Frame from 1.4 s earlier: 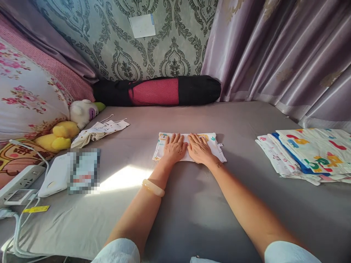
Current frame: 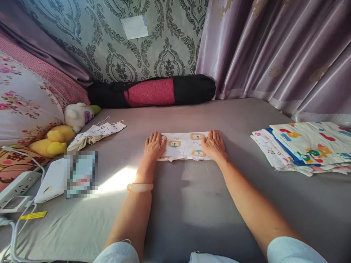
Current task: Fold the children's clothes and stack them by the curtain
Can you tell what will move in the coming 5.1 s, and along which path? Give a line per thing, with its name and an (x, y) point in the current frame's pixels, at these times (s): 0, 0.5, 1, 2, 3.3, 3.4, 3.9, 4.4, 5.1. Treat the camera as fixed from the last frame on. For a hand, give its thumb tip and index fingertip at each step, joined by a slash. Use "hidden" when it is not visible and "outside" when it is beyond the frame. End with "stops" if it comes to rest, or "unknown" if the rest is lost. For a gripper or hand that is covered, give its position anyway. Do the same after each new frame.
left hand: (165, 138)/(161, 134) (176, 141)/(172, 133) (179, 142)/(176, 134) (178, 142)/(172, 135) (162, 137)/(156, 133) (162, 137)/(157, 134) (156, 137)/(155, 137) (151, 135)/(154, 135) (150, 133)/(153, 134)
right hand: (204, 136)/(210, 132) (189, 140)/(191, 132) (188, 142)/(189, 133) (190, 142)/(191, 134) (197, 139)/(199, 132) (196, 139)/(199, 133) (189, 142)/(190, 134) (188, 142)/(190, 135) (176, 142)/(179, 135)

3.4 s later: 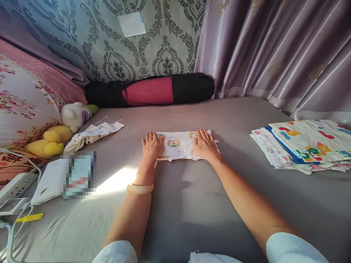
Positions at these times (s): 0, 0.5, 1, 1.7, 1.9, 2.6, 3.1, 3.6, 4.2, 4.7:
left hand: (161, 137)/(155, 134) (155, 137)/(154, 137) (150, 134)/(152, 135) (148, 133)/(151, 133) (148, 133)/(151, 133) (148, 133)/(151, 134) (144, 132)/(148, 133) (157, 134)/(160, 130) (162, 138)/(166, 135) (174, 139)/(175, 138)
right hand: (195, 138)/(198, 132) (188, 141)/(189, 133) (187, 141)/(189, 134) (175, 141)/(178, 134) (168, 142)/(171, 134) unknown

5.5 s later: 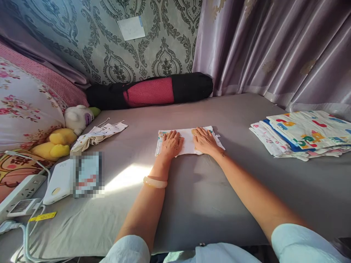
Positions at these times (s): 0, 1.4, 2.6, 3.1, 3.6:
white cloth with orange lion print: (188, 142) (189, 142) (287, 117) (344, 113) (321, 126)
left hand: (182, 139)/(180, 135) (164, 140)/(159, 143) (259, 114)/(249, 116) (305, 117)/(293, 120) (288, 134)/(279, 134)
right hand: (195, 136)/(194, 130) (212, 135)/(212, 139) (319, 110)/(316, 112) outside outside

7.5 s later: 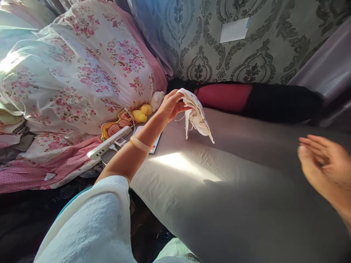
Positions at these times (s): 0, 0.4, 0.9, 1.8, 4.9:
white long-sleeved baby shirt with ties: (196, 115) (237, 132) (262, 160) (305, 165) (288, 140)
left hand: (186, 92)/(185, 92) (230, 105)/(227, 105) (265, 130)/(257, 131) (271, 165)/(267, 164) (241, 100)/(242, 104)

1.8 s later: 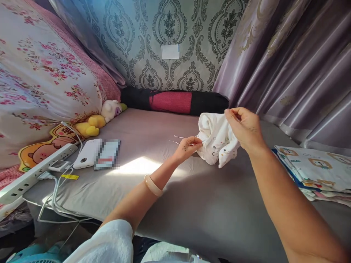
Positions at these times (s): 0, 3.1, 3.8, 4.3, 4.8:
white long-sleeved baby shirt with ties: (217, 139) (206, 126) (210, 185) (196, 172) (194, 165)
left hand: (204, 144)/(202, 145) (176, 102)/(178, 105) (168, 112)/(165, 118) (175, 140)/(175, 142) (178, 137)/(176, 138)
right hand: (225, 110)/(224, 114) (243, 107)/(236, 107) (252, 126)/(251, 131) (214, 145)/(212, 148) (209, 142)/(209, 145)

